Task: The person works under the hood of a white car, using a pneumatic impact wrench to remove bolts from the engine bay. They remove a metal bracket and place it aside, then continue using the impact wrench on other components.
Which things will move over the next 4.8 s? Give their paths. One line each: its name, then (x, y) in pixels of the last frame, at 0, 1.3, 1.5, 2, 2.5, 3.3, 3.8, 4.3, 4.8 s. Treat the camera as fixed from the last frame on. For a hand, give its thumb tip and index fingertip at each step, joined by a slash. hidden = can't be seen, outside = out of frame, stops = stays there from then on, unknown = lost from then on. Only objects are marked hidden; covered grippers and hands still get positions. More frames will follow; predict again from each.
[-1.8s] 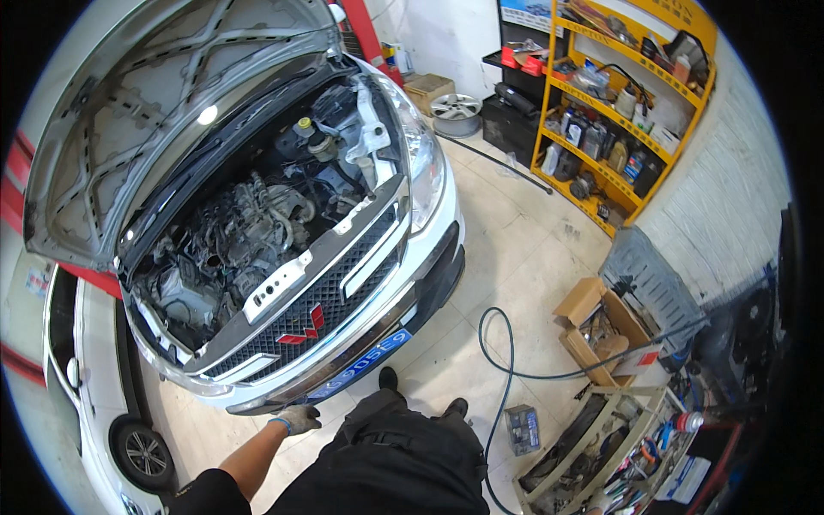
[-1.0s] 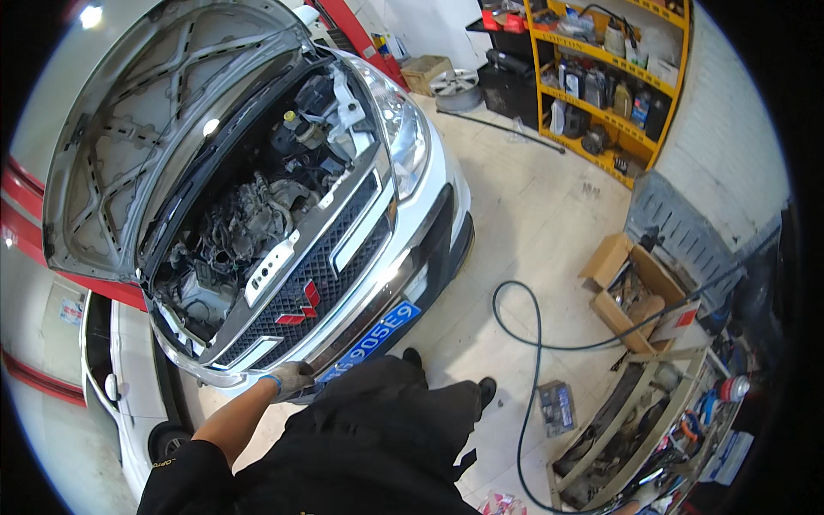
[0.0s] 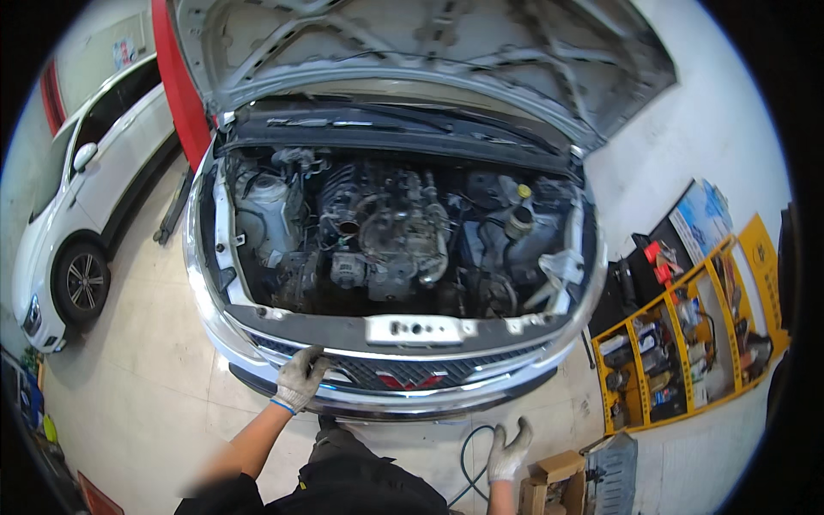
left hand: (323, 361)/(318, 351) (312, 321)/(308, 321) (302, 315)/(297, 315) (314, 315)/(303, 308) (317, 309)/(304, 308) (324, 305)/(318, 310) (310, 308)/(310, 313) (310, 312)/(306, 312) (302, 315)/(296, 316)
right hand: (503, 429)/(525, 420) (483, 321)/(501, 330) (479, 321)/(495, 329) (482, 327)/(502, 332) (483, 328)/(510, 334) (490, 327)/(507, 334) (479, 321)/(498, 323) (480, 322)/(501, 325) (479, 325)/(494, 329)

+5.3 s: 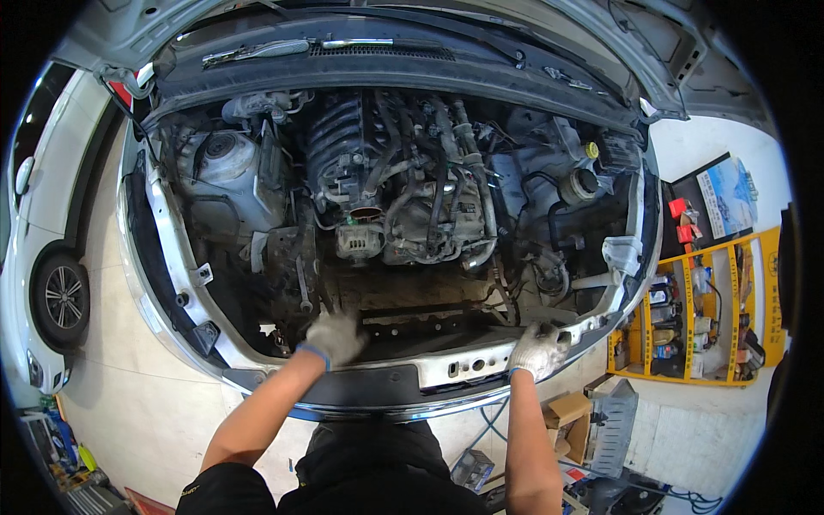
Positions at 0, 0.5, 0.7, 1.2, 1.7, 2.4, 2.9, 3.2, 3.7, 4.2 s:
left hand: (357, 334)/(346, 324) (172, 279)/(153, 258) (173, 278)/(158, 259) (158, 272)/(146, 254) (154, 275)/(141, 257) (163, 275)/(151, 260) (170, 276)/(157, 261) (169, 270)/(158, 255) (353, 301)/(347, 279) (417, 410)/(407, 402)
right hand: (534, 326)/(549, 327) (532, 322)/(551, 324) (530, 321)/(546, 325) (593, 310)/(613, 308) (605, 295)/(615, 297) (610, 292)/(620, 294) (558, 275)/(565, 264) (444, 325)/(448, 304) (521, 461)/(527, 454) outside

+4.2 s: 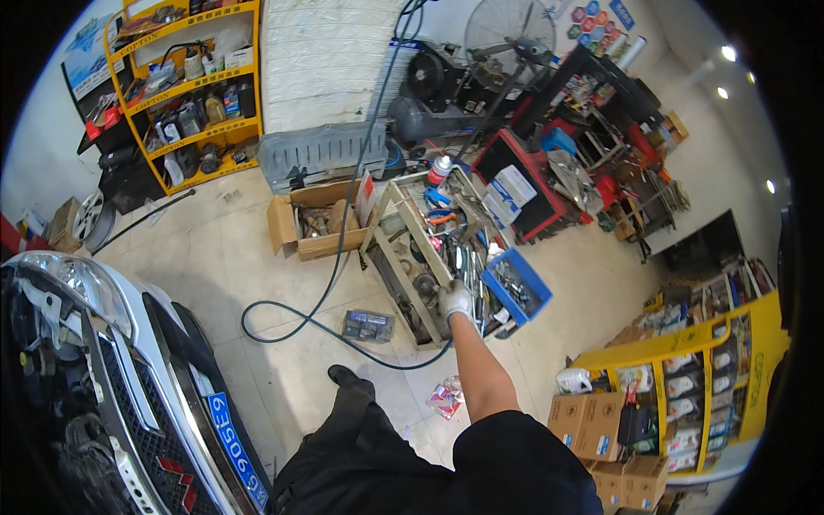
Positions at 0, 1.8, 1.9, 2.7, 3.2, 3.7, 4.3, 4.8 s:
pneumatic ratchet wrench: (460, 306) (117, 426) (121, 424) (122, 427) stops
blue-green air hose: (309, 318) (124, 269) (129, 270) (108, 285) (96, 299) (98, 293) (99, 290) (101, 284)
left hand: (225, 486)/(226, 488) (146, 513)/outside outside outside outside outside outside outside
right hand: (439, 288)/(450, 285) (115, 428)/(113, 427) (119, 426)/(118, 426) (130, 437)/(119, 437) stops

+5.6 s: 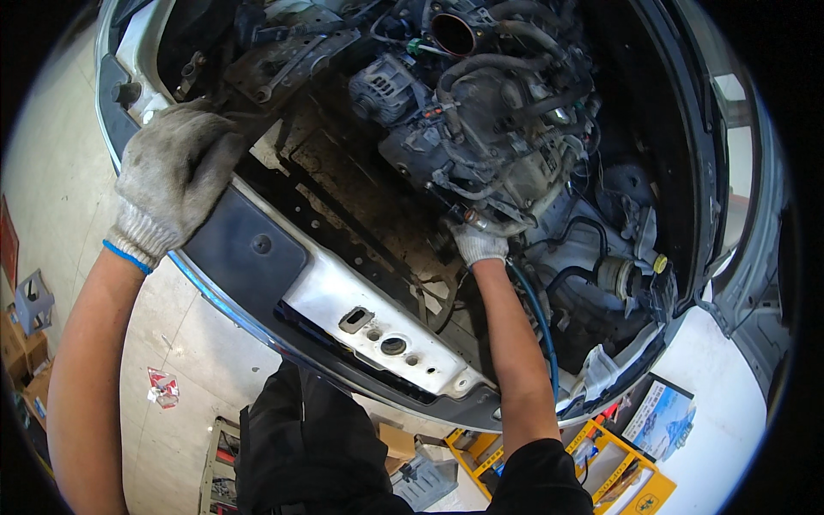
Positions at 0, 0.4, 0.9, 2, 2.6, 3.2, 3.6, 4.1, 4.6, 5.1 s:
pneumatic ratchet wrench: (463, 219) (462, 217) (462, 216) (463, 218) (464, 219) (460, 233) (454, 233) (454, 286) (366, 512) outside
blue-green air hose: (542, 322) (542, 322) (543, 325) (542, 328) (544, 330) (522, 341) (515, 343) (541, 382) (376, 461) (322, 488)
left hand: (219, 151)/(219, 129) (218, 152)/(222, 128) (219, 154)/(221, 128) (219, 150)/(219, 129) (213, 152)/(214, 127) (224, 157)/(229, 141) (221, 164)/(223, 155) (235, 153)/(237, 145) outside (433, 491)/(419, 496)
right hand: (444, 220)/(468, 199) (443, 219)/(467, 203) (445, 217)/(465, 201) (446, 218)/(464, 200) (446, 216)/(465, 197) (447, 222)/(461, 200) (459, 230)/(481, 225) (470, 298)/(459, 268) (357, 514)/(413, 509) outside

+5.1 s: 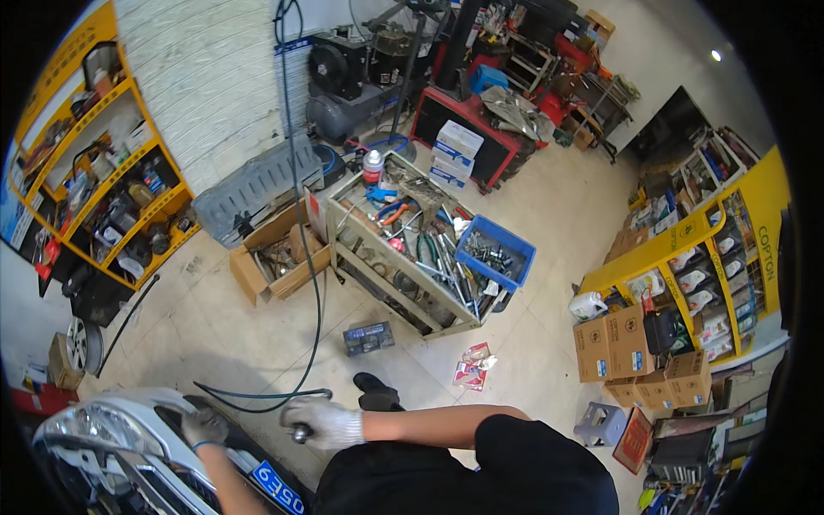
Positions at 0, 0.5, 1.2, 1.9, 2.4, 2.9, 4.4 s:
pneumatic ratchet wrench: (304, 422) (430, 248) hidden hidden hidden hidden hidden
blue-green air hose: (294, 394) (324, 303) (312, 337) stops
left hand: (181, 403)/(193, 407) (268, 455)/(273, 459) outside outside outside outside outside
right hand: (297, 428)/(289, 420) (430, 230)/(436, 228) (277, 407)/(267, 396) unknown

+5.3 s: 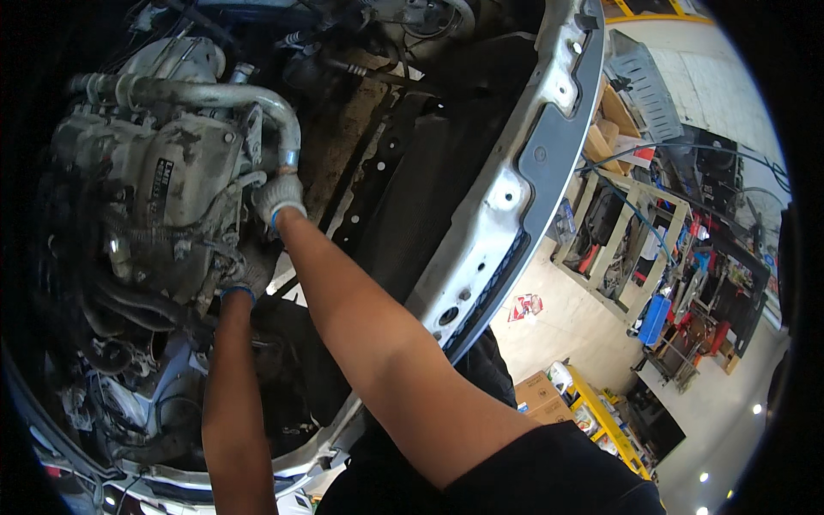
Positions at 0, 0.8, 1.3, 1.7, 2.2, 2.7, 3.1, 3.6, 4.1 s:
chrome hand ratchet: (269, 225) (283, 237) (292, 244) (274, 244) (262, 242) (266, 247) (252, 269) (264, 248) (263, 248)
left hand: (276, 245)/(266, 219) (276, 233)/(269, 214) (299, 266)/(287, 257) (265, 285)/(261, 281) (257, 275)/(245, 278) (262, 274)/(243, 266) (245, 312)/(227, 295) (262, 294)/(242, 279) (274, 275)/(262, 278)
right hand: (254, 188)/(263, 182) (274, 175)/(271, 179) (291, 217)/(298, 222) (267, 213)/(278, 198) (254, 205)/(275, 195) (266, 207)/(268, 208) (274, 229)/(270, 220) (255, 207)/(272, 202) (266, 225)/(262, 214)

